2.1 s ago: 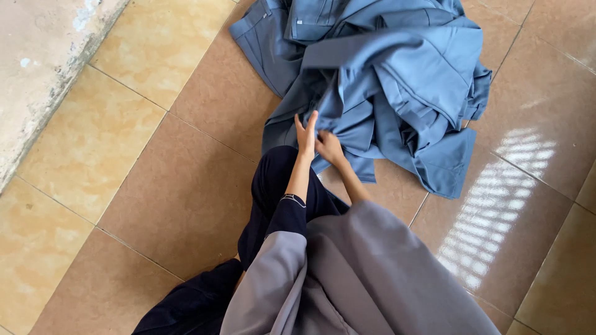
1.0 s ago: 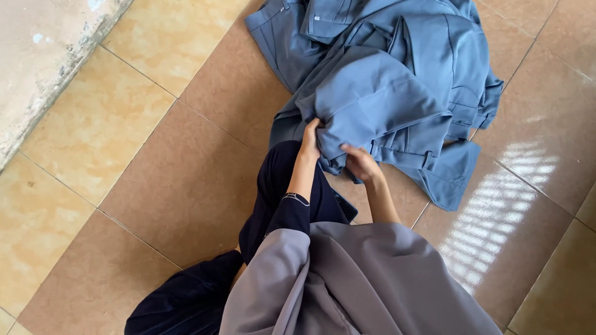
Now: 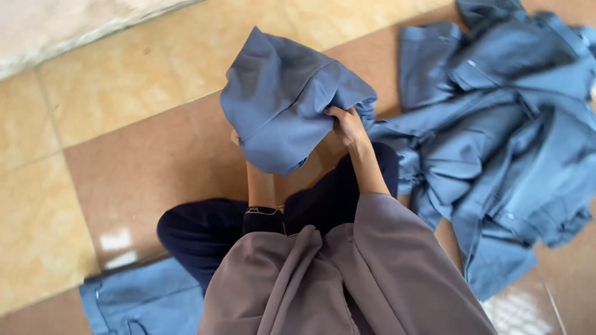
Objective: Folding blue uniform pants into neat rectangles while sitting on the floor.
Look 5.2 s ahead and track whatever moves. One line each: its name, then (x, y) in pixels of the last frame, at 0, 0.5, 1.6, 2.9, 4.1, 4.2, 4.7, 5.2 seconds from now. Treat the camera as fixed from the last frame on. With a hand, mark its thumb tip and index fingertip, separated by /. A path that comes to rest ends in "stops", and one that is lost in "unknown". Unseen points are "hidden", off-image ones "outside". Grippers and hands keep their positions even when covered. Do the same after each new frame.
blue uniform pants: (291, 100) (230, 137) (231, 131) (203, 142) (214, 129) (213, 133) (189, 147) (190, 144)
left hand: (283, 117)/(279, 118) (217, 149)/(211, 154) (222, 154)/(192, 158) (226, 113)/(222, 115) (187, 110)/(189, 91) (196, 108)/(198, 91) (207, 117)/(217, 97) (212, 127)/(225, 107)
right hand: (326, 113)/(332, 95) (259, 136)/(266, 137) (294, 141)/(302, 127) (248, 158)/(266, 114) (290, 98)/(278, 81) (289, 106)/(271, 82) (232, 108)/(226, 100) (251, 127)/(231, 101)

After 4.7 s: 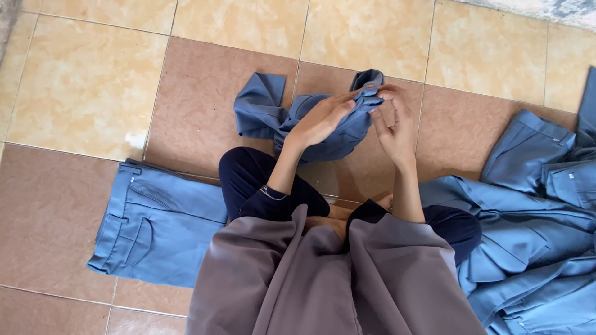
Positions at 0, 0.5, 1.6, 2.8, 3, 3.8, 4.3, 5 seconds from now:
blue uniform pants: (315, 119) (306, 116) (428, 53) (362, 109) (338, 108) (321, 108) (287, 103) (270, 100)
left hand: (356, 103)/(366, 89) (337, 112)/(367, 102) (287, 1)/outside (298, 133)/(296, 119) (261, 124)/(258, 117) (329, 153)/(316, 127) (279, 135)/(256, 115) (324, 126)/(322, 114)
right hand: (372, 106)/(375, 96) (361, 130)/(361, 98) (545, 96)/(539, 93) (387, 158)/(385, 149) (417, 156)/(412, 146) (403, 168)/(411, 160) (379, 164)/(388, 148) (355, 159)/(362, 143)

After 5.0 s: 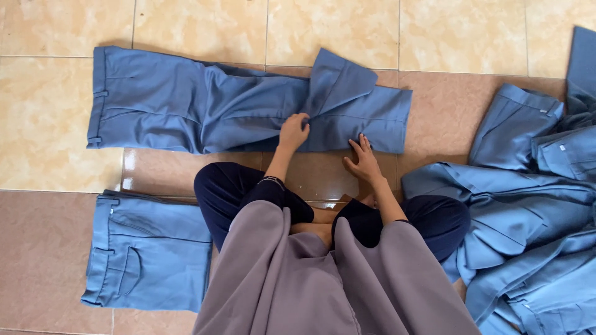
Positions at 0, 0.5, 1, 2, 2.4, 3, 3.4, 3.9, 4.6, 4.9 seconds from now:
blue uniform pants: (251, 107) (258, 105) (256, 102) (260, 105) (264, 101) (261, 102) (284, 110) (265, 107) (255, 107) (274, 113)
left hand: (310, 127)/(307, 115) (327, 151)/(339, 139) (330, 154)/(337, 140) (321, 156)/(325, 151) (322, 147)/(317, 128) (306, 136)/(292, 122) (329, 155)/(320, 138) (339, 130)/(333, 130) (295, 127)/(289, 127) (315, 140)/(309, 133)
right hand: (345, 158)/(350, 140) (352, 138)/(366, 126) (340, 122)/(352, 112) (396, 137)/(401, 139) (408, 137)/(422, 135) (412, 132)/(419, 135) (418, 129)/(430, 129) (337, 145)/(343, 132) (359, 142)/(369, 140) (382, 142)/(390, 140)

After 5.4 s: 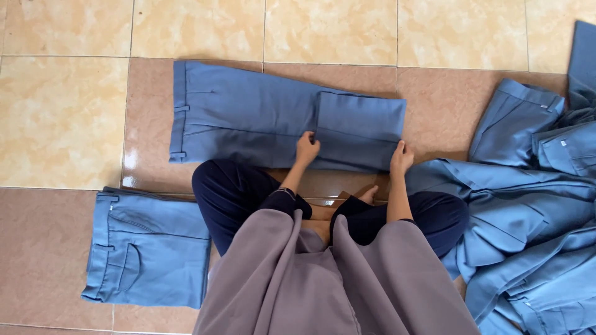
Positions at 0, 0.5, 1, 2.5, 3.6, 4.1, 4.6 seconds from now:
blue uniform pants: (287, 117) (277, 115) (274, 116) (303, 118) (327, 119) (326, 117) (314, 118)
left hand: (318, 141)/(313, 134) (274, 137)/(269, 127) (276, 135)/(273, 128) (337, 118)/(329, 109) (323, 128)/(315, 120) (301, 119)/(295, 107) (268, 127)/(261, 119)
right hand: (401, 140)/(402, 142) (373, 144)/(380, 141) (371, 139)/(379, 139) (341, 134)/(344, 125) (385, 140)/(393, 139) (389, 135)/(395, 134) (350, 132)/(364, 127)

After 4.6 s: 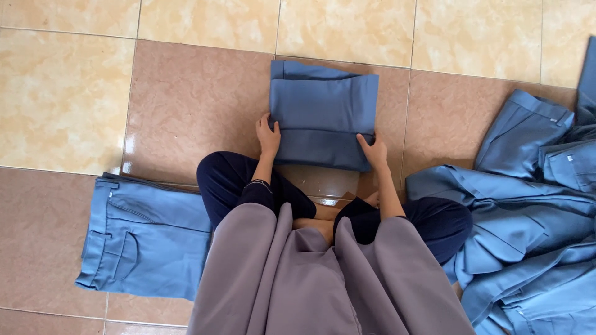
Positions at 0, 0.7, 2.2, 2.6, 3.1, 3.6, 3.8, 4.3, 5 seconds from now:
blue uniform pants: (324, 116) (358, 103) (336, 127) (337, 127) (357, 116) (352, 120) (348, 121) (339, 126) (339, 123)
left hand: (276, 121)/(270, 112) (288, 119)/(283, 116) (296, 120)/(290, 126) (294, 114)/(288, 108) (313, 95)/(307, 85) (309, 123)/(297, 120) (305, 128)/(298, 133) (301, 116)/(293, 123) (289, 108)/(286, 107)
right hand: (359, 133)/(373, 129) (395, 93)/(401, 85) (370, 129)/(384, 124) (377, 126)/(382, 127) (401, 120)/(407, 120) (378, 136)/(396, 132) (376, 136)/(392, 128) (374, 134)/(378, 138) (376, 123)/(376, 127)

